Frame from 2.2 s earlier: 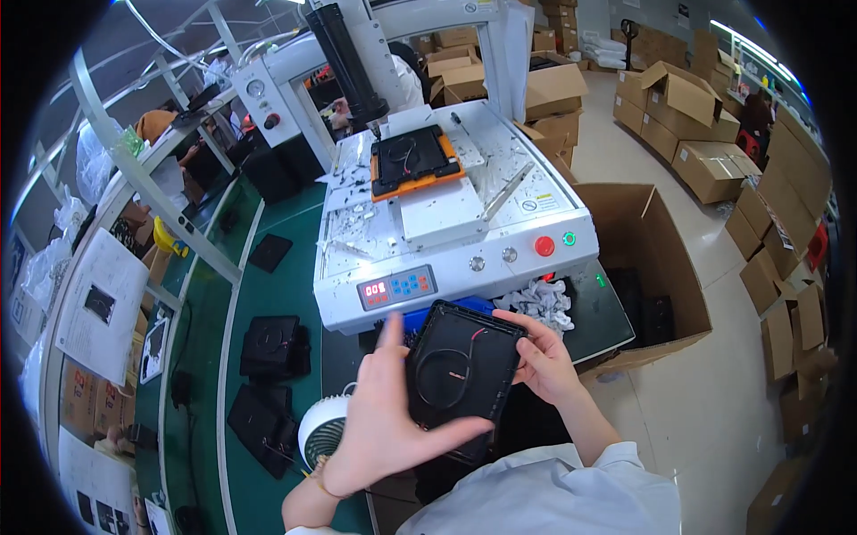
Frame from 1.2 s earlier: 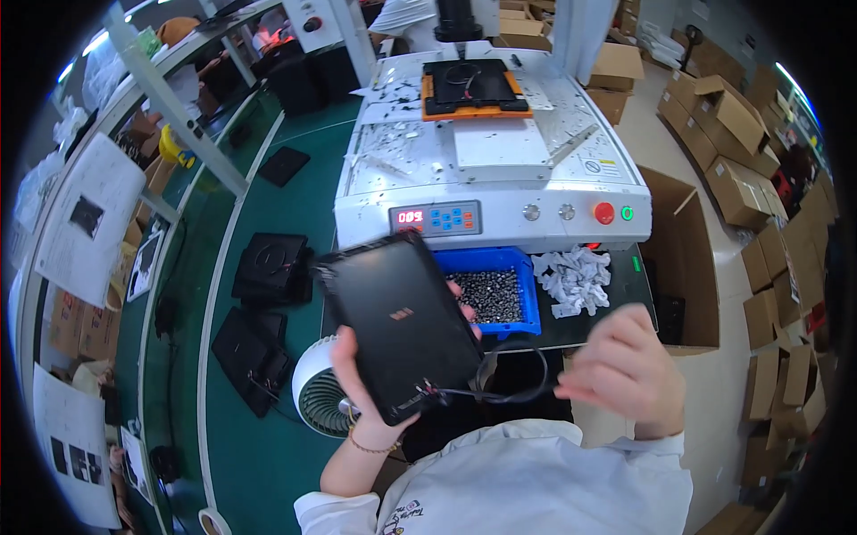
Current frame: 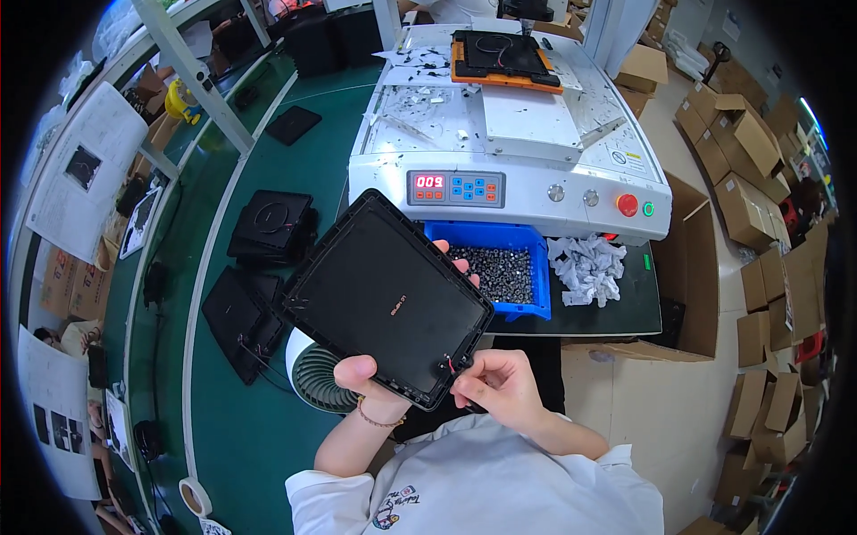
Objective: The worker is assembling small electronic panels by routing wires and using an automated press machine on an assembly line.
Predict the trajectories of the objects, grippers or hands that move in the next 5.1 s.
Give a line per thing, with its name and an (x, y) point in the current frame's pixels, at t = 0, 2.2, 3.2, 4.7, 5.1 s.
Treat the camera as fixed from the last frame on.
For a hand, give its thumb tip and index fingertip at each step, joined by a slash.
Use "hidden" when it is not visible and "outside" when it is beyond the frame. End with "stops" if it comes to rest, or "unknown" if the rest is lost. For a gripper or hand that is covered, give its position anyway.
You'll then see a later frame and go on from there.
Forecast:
black plastic panel with cable: (387, 300) outside stops
black plastic panel with cable: (244, 309) (244, 309) (244, 309) (270, 323) (251, 322)
left hand: (358, 356)/(411, 232) outside (241, 358)/(236, 355) (218, 321)/(230, 328) (231, 317)/(246, 308)
right hand: (453, 380)/(457, 391) (485, 350)/(482, 353) (259, 358)/(219, 362) (259, 304)/(267, 296) (274, 325)/(279, 314)

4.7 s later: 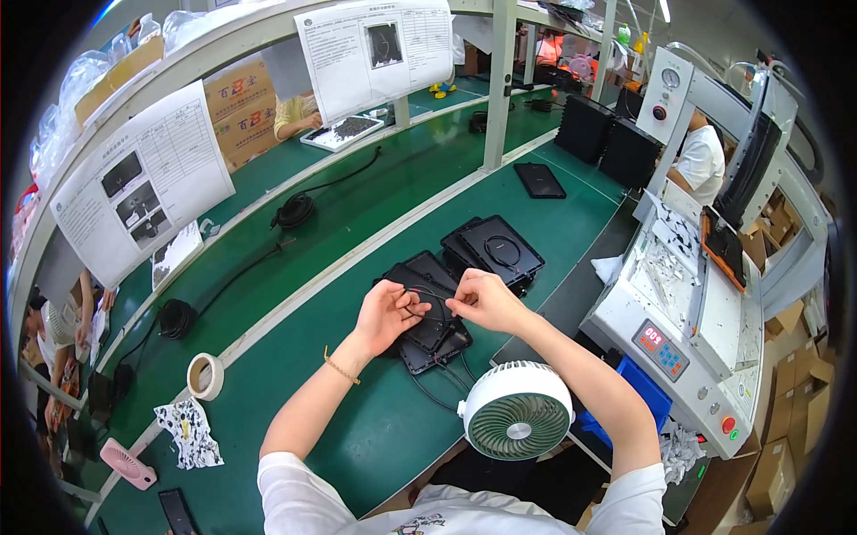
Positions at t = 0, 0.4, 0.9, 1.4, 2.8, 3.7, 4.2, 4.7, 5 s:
black plastic panel with cable: (420, 318) (407, 303) (396, 321) (417, 334) (603, 336) (628, 373) (594, 352) (598, 355) (600, 363)
left hand: (401, 285)/(408, 301) (420, 294)/(440, 300) (419, 290)/(446, 294) (404, 286)/(423, 283) (612, 311)/(622, 246) (610, 371)/(617, 350) (585, 354)/(590, 331) (590, 365)/(591, 330) (597, 380)/(590, 331)
right hand: (450, 306)/(460, 305) (447, 331)/(456, 326) (445, 332)/(457, 313) (444, 291)/(431, 284) (636, 383)/(644, 385) (652, 426)/(653, 426) (608, 416)/(609, 409) (614, 413)/(615, 407) (650, 433)/(656, 424)

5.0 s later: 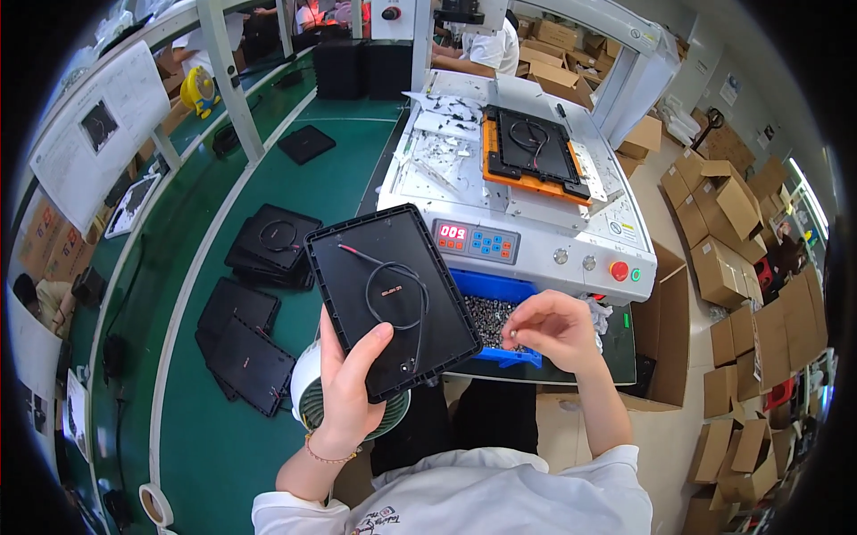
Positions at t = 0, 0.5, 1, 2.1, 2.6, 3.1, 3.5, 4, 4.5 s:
black plastic panel with cable: (536, 146) (536, 146) (536, 146) (533, 147) (441, 86) (379, 156) (479, 219) (529, 332) (518, 378)
black plastic panel with cable: (394, 301) (406, 314) (408, 311) (669, 228) (553, 136) (564, 129) stops
small metal insert: (509, 340) (452, 392) hidden hidden hidden hidden hidden hidden hidden
left hand: (384, 328)/(358, 276) (418, 346)/(383, 290) (418, 341)/(386, 291) (567, 157)/(497, 101) (482, 101)/(396, 33) (416, 181)/(339, 94) (492, 264)/(439, 134) (532, 379)/(516, 251) (466, 335)/(557, 361)
right hand: (515, 336)/(514, 324) (464, 396)/(463, 385) (459, 390)/(483, 292) (619, 265)/(672, 219) (499, 165)/(570, 134) (592, 245)/(630, 225) (609, 294)/(637, 279) (577, 328)/(562, 296) (583, 350)/(582, 327)

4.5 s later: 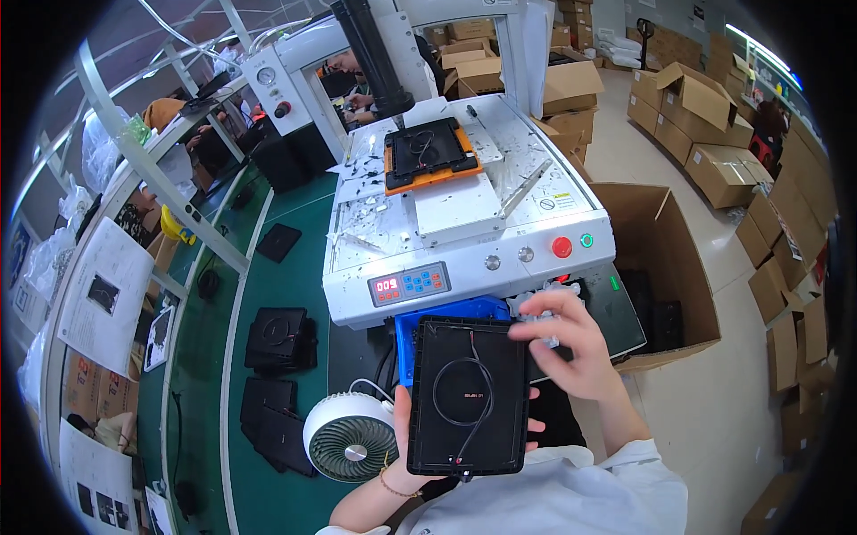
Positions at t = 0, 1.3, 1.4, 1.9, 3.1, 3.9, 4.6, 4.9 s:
black plastic panel with cable: (469, 396) (294, 392) (303, 390) (363, 382) (392, 390) (337, 496) outside outside
left hand: (394, 376)/(513, 366) (306, 426)/(333, 323) (316, 429)/(342, 321) (338, 441)/(387, 324) (374, 441)/(433, 342) (314, 507)/(331, 437) outside (332, 466)/(322, 450)
right hand: (534, 348)/(517, 330) (491, 431)/(488, 388) (484, 430)/(481, 392) (475, 425)/(483, 426) (482, 431)/(488, 430) (488, 473)/(466, 440) (477, 430)/(471, 419) (491, 405)/(491, 396)

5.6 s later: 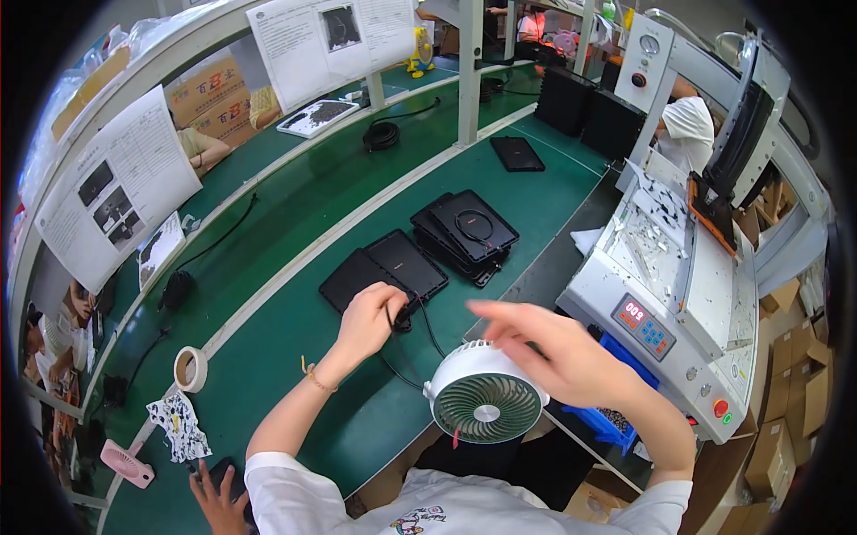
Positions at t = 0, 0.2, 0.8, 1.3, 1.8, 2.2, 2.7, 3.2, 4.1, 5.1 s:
black plastic panel with cable: (356, 285) (356, 285) (379, 317) (366, 336) (364, 337) (365, 319) (353, 313) (355, 322) (426, 313) (546, 350)
left hand: (400, 298)/(402, 302) (405, 305)/(404, 300) (359, 296)/(363, 280) (347, 302)/(359, 299) (344, 332)/(352, 317) (341, 308)/(349, 301) (335, 301)/(353, 299) (329, 313)/(341, 310) (415, 284)/(415, 239) (553, 328)/(586, 330)
right hand: (508, 355)/(480, 322) (421, 335)/(382, 300) (430, 205)/(419, 207) (407, 272)/(399, 264) (384, 343)/(381, 334) (364, 352)/(380, 345) (364, 322)/(387, 318) (373, 302)/(372, 297) (467, 328)/(457, 330) (604, 415)/(602, 406)

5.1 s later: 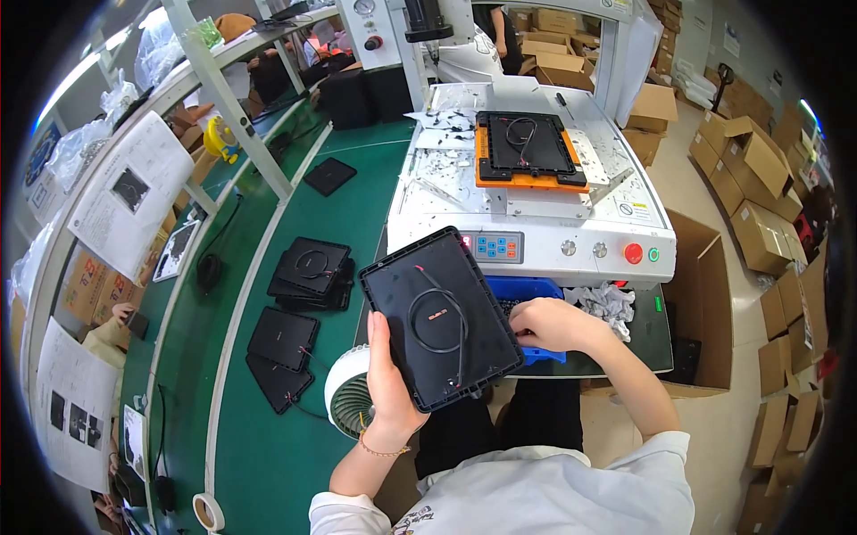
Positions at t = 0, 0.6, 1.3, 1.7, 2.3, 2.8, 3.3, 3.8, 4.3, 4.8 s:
black plastic panel with cable: (528, 143) (528, 143) (528, 143) (528, 143) (528, 143) (528, 143) (526, 141) (451, 95) (373, 177) (431, 244)
black plastic panel with cable: (441, 318) (419, 324) (412, 330) (410, 332) (403, 329) (533, 267) (686, 249) (585, 135) (531, 135) (545, 138)
small metal insert: hidden (519, 339) (465, 401) (468, 405) hidden hidden hidden hidden hidden hidden
left hand: (374, 314)/(414, 292) (372, 324)/(387, 295) (376, 328)/(392, 299) (379, 332)/(390, 302) (375, 336)/(395, 303) (433, 223)/(410, 198) (564, 157)/(487, 105) (490, 116)/(401, 59) (411, 210)/(326, 121) (454, 285)/(386, 168)
right hand: (520, 340)/(514, 333) (528, 337)/(526, 328) (477, 405)/(471, 397) (481, 410)/(474, 398) (461, 395)/(476, 293) (534, 348)/(574, 223) (638, 302)/(690, 230) (537, 172)/(596, 125) (481, 153)/(545, 115) (632, 278)/(654, 253)

